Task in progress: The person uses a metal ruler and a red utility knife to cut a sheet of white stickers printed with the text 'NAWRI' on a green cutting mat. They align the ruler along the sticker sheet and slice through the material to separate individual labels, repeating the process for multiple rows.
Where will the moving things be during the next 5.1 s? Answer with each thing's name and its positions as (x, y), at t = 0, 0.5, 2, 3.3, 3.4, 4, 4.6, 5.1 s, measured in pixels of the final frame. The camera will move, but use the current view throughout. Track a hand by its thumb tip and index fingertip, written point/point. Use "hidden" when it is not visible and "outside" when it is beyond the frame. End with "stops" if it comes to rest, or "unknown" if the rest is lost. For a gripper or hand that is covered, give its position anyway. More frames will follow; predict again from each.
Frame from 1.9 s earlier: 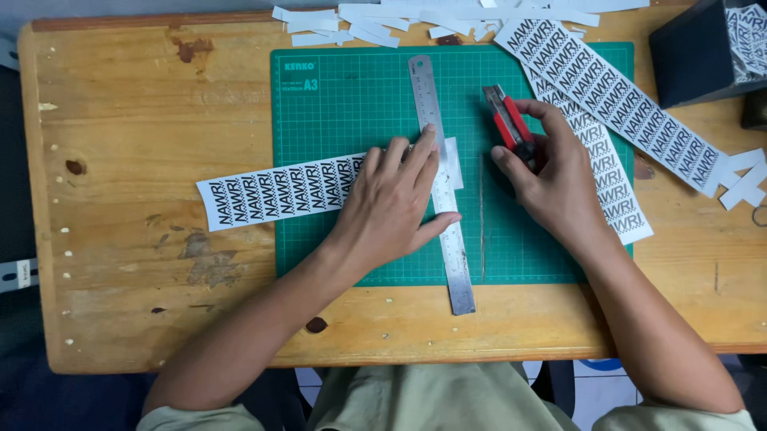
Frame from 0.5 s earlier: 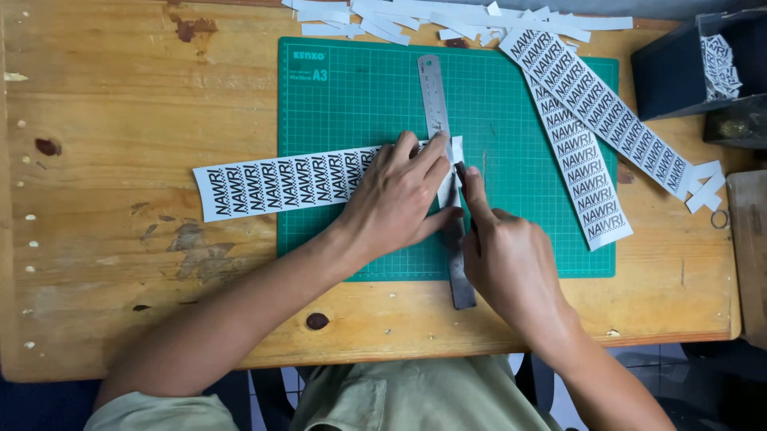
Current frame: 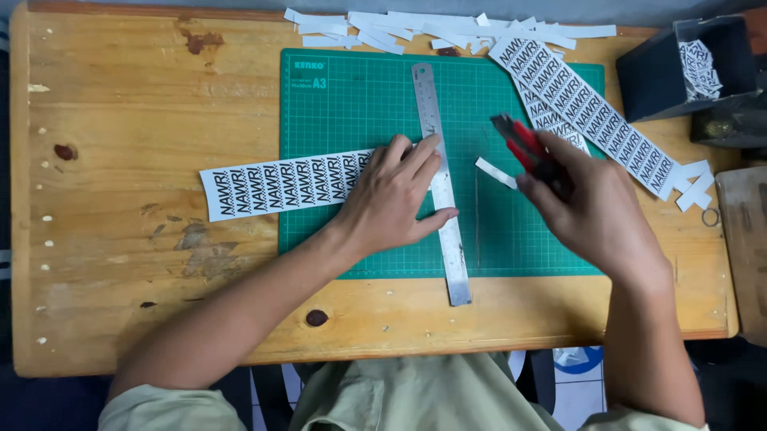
red utility knife: (527, 151) (494, 140) (555, 115) (489, 143) stops
left hand: (458, 212)/(435, 165) (445, 218)/(432, 162) (448, 220)/(433, 163) (444, 221)/(432, 144) stops
right hand: (524, 182)/(533, 137) (496, 166)/(501, 134) (534, 140)/(535, 124) (474, 162)/(480, 160) stops

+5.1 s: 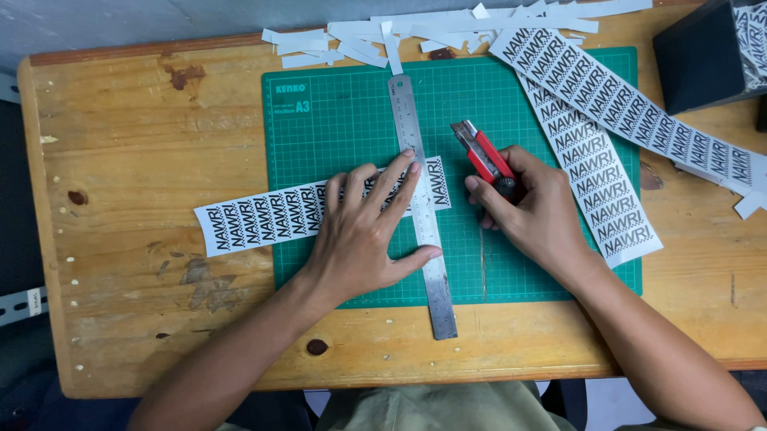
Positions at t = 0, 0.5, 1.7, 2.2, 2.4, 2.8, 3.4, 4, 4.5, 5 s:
red utility knife: (484, 158) (484, 157) (484, 157) (484, 158) (484, 158) (484, 158) (484, 158) (484, 159) (475, 172) (460, 176)
left hand: (439, 249)/(420, 166) (439, 250)/(419, 167) (439, 250)/(419, 167) (440, 249)/(418, 168) (439, 250)/(419, 167) (440, 249)/(418, 168) (443, 250)/(419, 167) (442, 249)/(420, 180) stops
right hand: (472, 182)/(480, 180) (472, 182)/(480, 179) (472, 183)/(480, 180) (472, 182)/(480, 179) (472, 183)/(481, 179) (472, 183)/(480, 180) (468, 181)/(485, 186) (469, 181)/(484, 184) (468, 192)/(467, 159) (468, 194)/(469, 160)

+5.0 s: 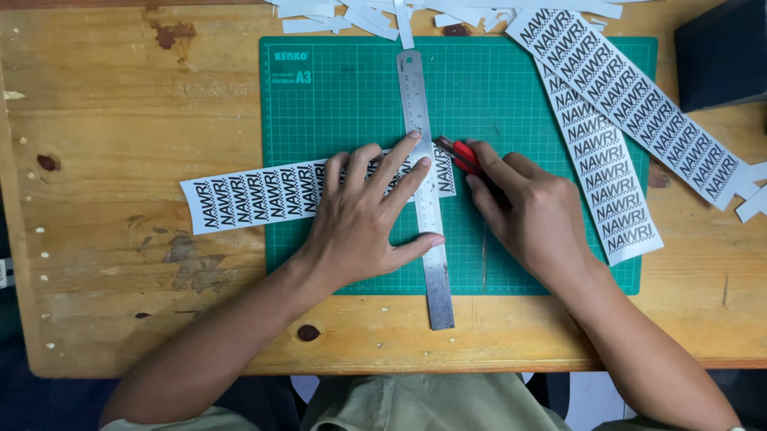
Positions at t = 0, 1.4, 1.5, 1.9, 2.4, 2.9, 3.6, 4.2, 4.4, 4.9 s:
red utility knife: (467, 160) (496, 143) (475, 159) (449, 169) (446, 168) (441, 170) (449, 221) (521, 124) (510, 139) (504, 165)
metal ruler: (425, 190) (424, 192) (424, 192) (423, 195) (424, 194) (422, 194) (422, 195) (424, 197) (423, 196) (408, 202)
left hand: (444, 236)/(427, 164) (435, 225)/(425, 167) (435, 224)/(424, 168) (430, 226)/(419, 172) (427, 224)/(419, 174) (430, 223)/(418, 180) (429, 222)/(422, 172) (429, 223)/(421, 171) (427, 223)/(421, 168) (413, 230)/(404, 175)
right hand: (474, 180)/(478, 144) (486, 171)/(496, 119) (469, 187)/(477, 127) (452, 200)/(452, 143) (448, 204)/(448, 145) (454, 213)/(444, 148) (464, 274)/(454, 210) (511, 153)/(524, 110) (500, 165)/(506, 123) (504, 192)/(504, 162)

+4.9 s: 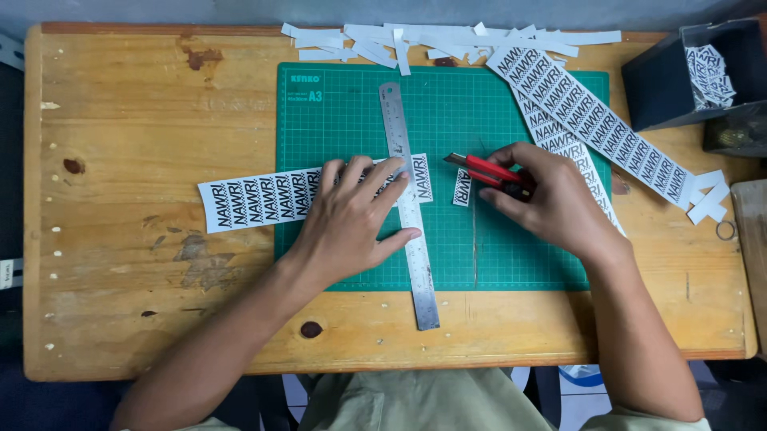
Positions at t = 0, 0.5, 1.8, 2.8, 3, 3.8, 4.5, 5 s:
red utility knife: (491, 174) (463, 184) (553, 122) outside outside (472, 151) (463, 163) (463, 163)
metal ruler: (409, 205) (400, 206) (416, 201) (457, 209) (457, 209) (405, 199) stops
single NAWRI label: (463, 187) (453, 176) (506, 142) outside hidden hidden hidden hidden
left hand: (413, 230)/(405, 182) (403, 230)/(395, 179) (432, 220)/(438, 184) (696, 130)/(753, 70) (659, 140)/(728, 82) (427, 227)/(411, 157) (424, 235)/(410, 158) (424, 236)/(410, 158)
right hand: (493, 197)/(492, 171) (451, 205)/(459, 178) (518, 144)/(545, 125) outside (747, 88)/outside (455, 172)/(465, 149) (446, 181)/(455, 163) (447, 182)/(457, 160)

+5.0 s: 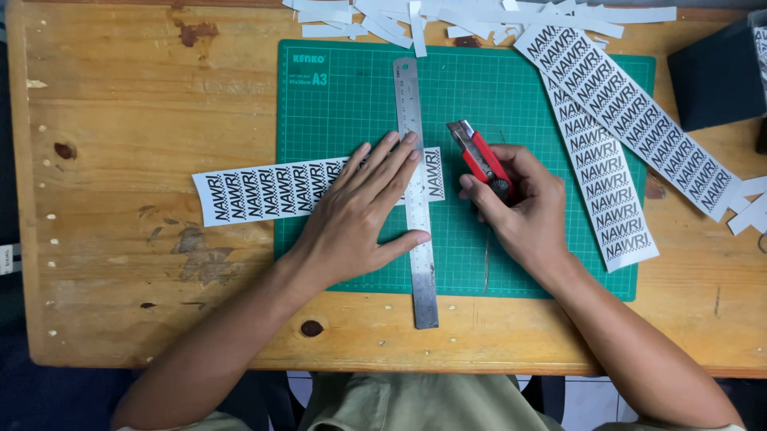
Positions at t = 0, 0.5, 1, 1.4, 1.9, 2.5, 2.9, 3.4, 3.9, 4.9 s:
left hand: (433, 238)/(422, 152) (436, 239)/(422, 155) (436, 236)/(423, 156) (435, 236)/(424, 172) (434, 235)/(422, 172) (435, 233)/(423, 170) (435, 233)/(422, 172) (434, 232)/(422, 173) (434, 234)/(423, 174) (434, 234)/(418, 178)

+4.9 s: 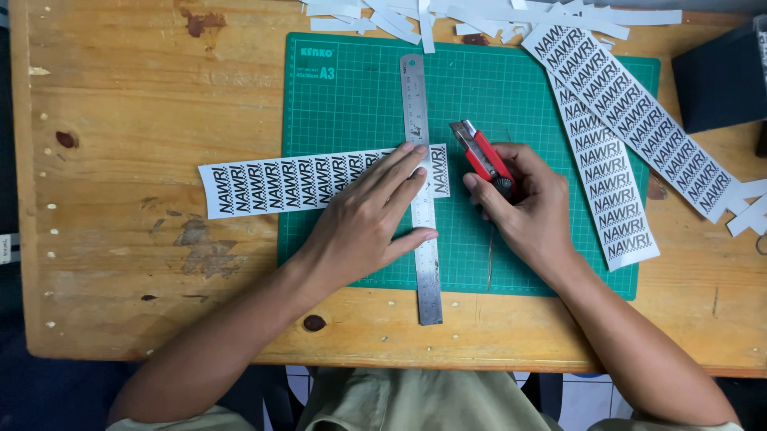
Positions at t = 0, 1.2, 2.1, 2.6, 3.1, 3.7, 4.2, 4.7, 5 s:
red utility knife: (483, 158) (457, 172) (447, 185) (456, 231) (516, 182) (532, 156) (741, 134) (752, 131) (663, 128)
single NAWRI label: (440, 170) (440, 170) (440, 170) (440, 170) (449, 134) (501, 97) outside hidden hidden
left hand: (439, 229)/(424, 173) (433, 238)/(421, 180) (429, 239)/(420, 182) (432, 238)/(421, 176) (439, 238)/(441, 160) (477, 232)/(498, 159) (737, 149)/outside outside (708, 150)/(743, 99)
right hand: (466, 179)/(477, 154) (449, 194)/(453, 148) (450, 213)/(445, 162) (460, 264)/(454, 213) (515, 207)/(516, 162) (517, 177)/(528, 124) (752, 126)/outside outside (660, 139)/(680, 88)

